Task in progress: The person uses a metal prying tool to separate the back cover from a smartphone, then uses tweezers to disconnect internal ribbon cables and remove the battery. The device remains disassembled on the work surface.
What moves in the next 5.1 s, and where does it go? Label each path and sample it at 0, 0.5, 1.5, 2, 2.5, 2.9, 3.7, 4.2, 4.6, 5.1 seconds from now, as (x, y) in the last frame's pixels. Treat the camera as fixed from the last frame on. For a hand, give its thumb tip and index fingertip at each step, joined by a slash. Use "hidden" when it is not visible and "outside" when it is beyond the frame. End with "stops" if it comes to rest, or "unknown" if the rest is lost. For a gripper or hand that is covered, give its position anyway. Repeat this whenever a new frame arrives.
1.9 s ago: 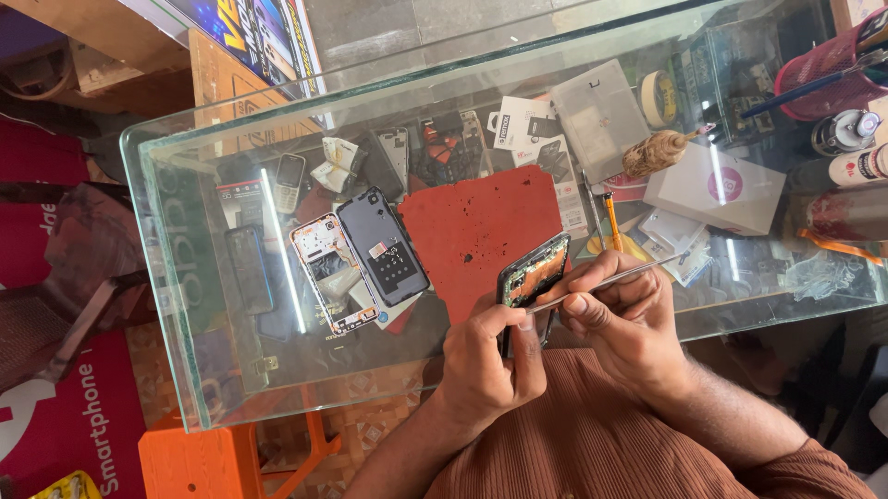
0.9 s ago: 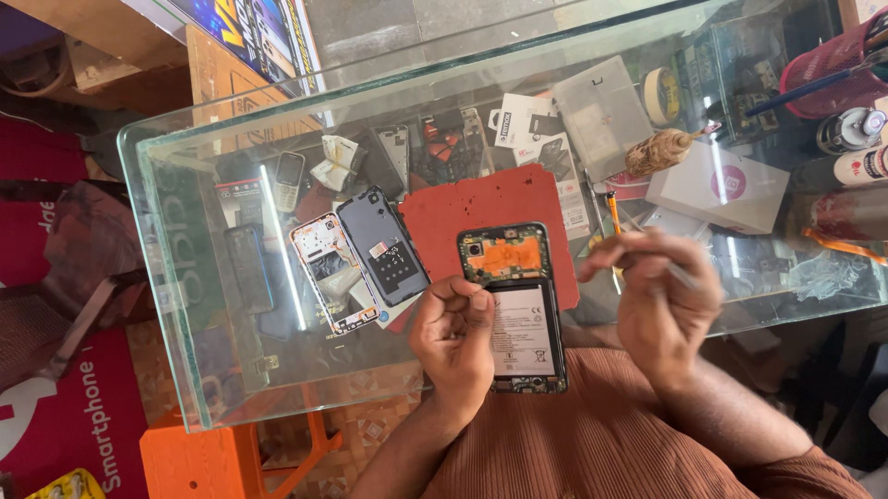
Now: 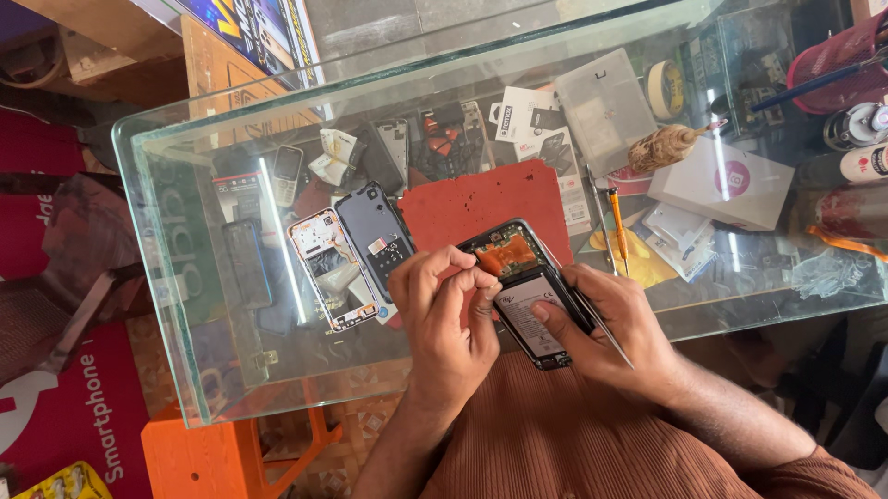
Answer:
opened smartphone with exposed battery: (527, 292) (529, 292) (524, 297) (526, 299) (518, 296) (530, 298) (535, 298) (532, 298) (505, 292) (512, 290)
long metal tweezers: (594, 313) (592, 313) (594, 322) (604, 325) (606, 299) (581, 299) (585, 294) (608, 301) (609, 226) (609, 226)
left hand: (495, 279)/(485, 280) (489, 283)/(489, 285) (481, 282)/(491, 285) (472, 291)/(476, 293) (478, 296)/(480, 299) (489, 301)/(500, 301) (495, 297)/(509, 298) (485, 288)/(492, 290) (463, 271)/(462, 271) (470, 269)/(466, 270)
right hand: (539, 312)/(545, 292) (539, 308)/(547, 289) (537, 314)/(548, 298) (541, 314)/(553, 300) (549, 301)/(582, 269) (552, 288)/(546, 272) (554, 288)/(551, 274) (573, 291)/(573, 271) (884, 128)/outside outside

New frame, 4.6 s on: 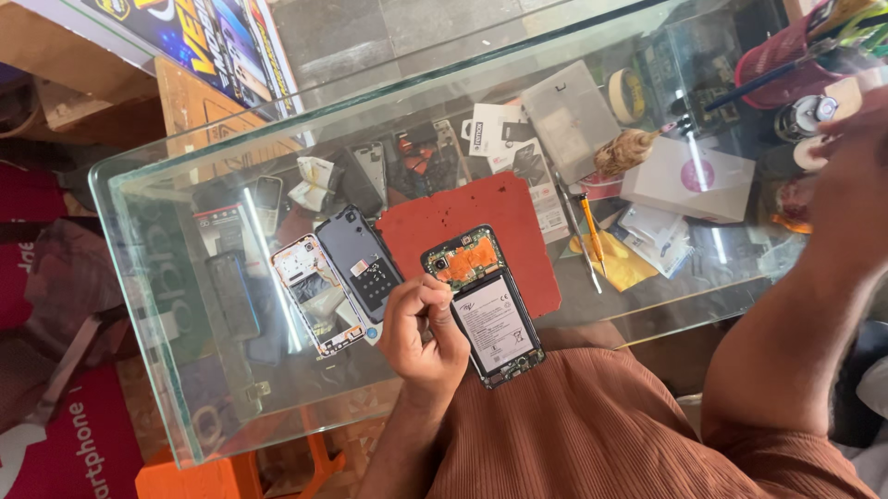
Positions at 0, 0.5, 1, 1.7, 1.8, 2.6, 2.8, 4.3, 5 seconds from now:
opened smartphone with exposed battery: (483, 306) (490, 304) (498, 306) (501, 322) (508, 329) (522, 339) (517, 342) (524, 343) (538, 345)
left hand: (440, 289)/(440, 290) (448, 287)/(443, 288) (456, 284)/(452, 283) (461, 286)/(457, 288) (472, 288)/(468, 291) (499, 308)/(498, 309) (501, 309)/(498, 311) (497, 313)/(539, 332) (489, 330)/(561, 329)
right hand: (825, 124)/(847, 109) (873, 40)/(874, 36) (801, 119)/(816, 125) (768, 124)/(864, 70) (721, 154)/(773, 106) (521, 324)/(519, 304) (516, 320)/(519, 309) (519, 316)/(522, 302) (583, 308)/(592, 305)

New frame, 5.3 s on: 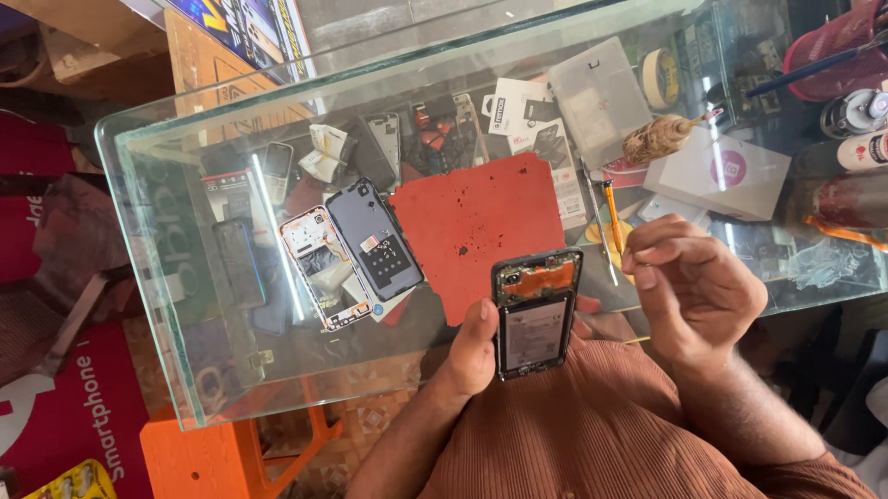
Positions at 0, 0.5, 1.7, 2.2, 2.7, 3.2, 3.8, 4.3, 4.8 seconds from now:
opened smartphone with exposed battery: (536, 313) (501, 279) (486, 268) (490, 274) (510, 272) (514, 269) (468, 266) (462, 267) (461, 264)
long metal tweezers: (599, 229) (599, 229) (601, 213) (589, 210) (613, 278) (577, 272) (668, 265) (659, 328) (643, 345)
left hand: (480, 301)/(566, 290) (440, 243)/(536, 237) (495, 257)/(505, 247) (504, 271)/(513, 253) (524, 284)/(520, 260) (526, 284)/(522, 266) (495, 264)/(480, 241) (488, 270)/(464, 235) (487, 270)/(461, 231)
right hand: (642, 260)/(647, 257) (627, 252)/(642, 275) (600, 229)/(614, 221) (606, 226)/(609, 218) (560, 296)/(601, 279) (534, 289)/(567, 276) (639, 269)/(628, 259) (582, 302)/(603, 294) (569, 303)/(587, 302)

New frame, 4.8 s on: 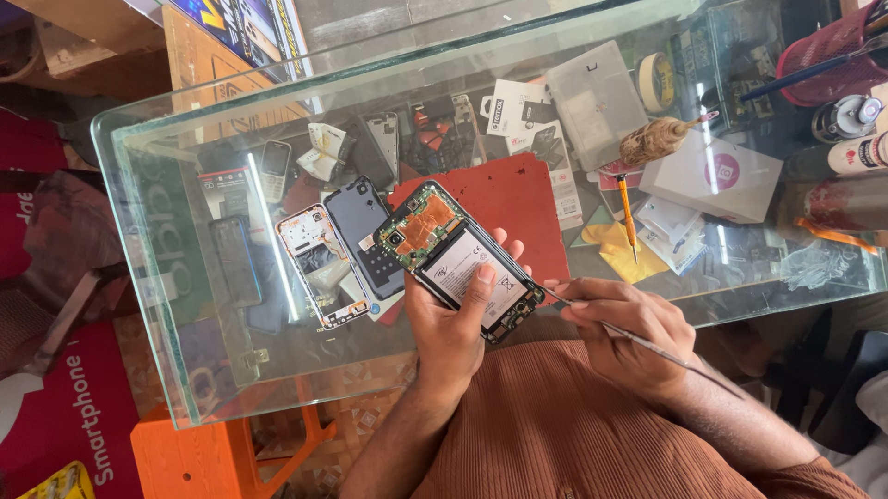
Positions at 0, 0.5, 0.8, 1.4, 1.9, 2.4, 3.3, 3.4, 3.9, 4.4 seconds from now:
opened smartphone with exposed battery: (461, 262) (463, 260) (465, 261) (469, 260) (464, 256) (466, 257) (468, 250) (473, 238) (472, 227) (469, 229)
long metal tweezers: (644, 342) (622, 298) (617, 276) (652, 257) (614, 348) (647, 258) (645, 253) (616, 271) (613, 292) (601, 299)
left hand: (487, 268)/(461, 229) (488, 263)/(464, 226) (479, 262)/(471, 230) (478, 264)/(489, 238) (472, 257)/(477, 235) (472, 264)/(490, 240) (473, 255)/(491, 236) (481, 249)/(495, 221) (485, 231)/(415, 201) (483, 220)/(412, 197)
right hand: (568, 301)/(587, 300) (571, 288)/(582, 282) (581, 279)/(597, 270) (585, 280)/(595, 267) (559, 294)/(566, 297) (585, 271)/(592, 267) (579, 268)/(588, 260) (575, 266)/(585, 263) (571, 266)/(553, 261) (552, 254)/(558, 258)

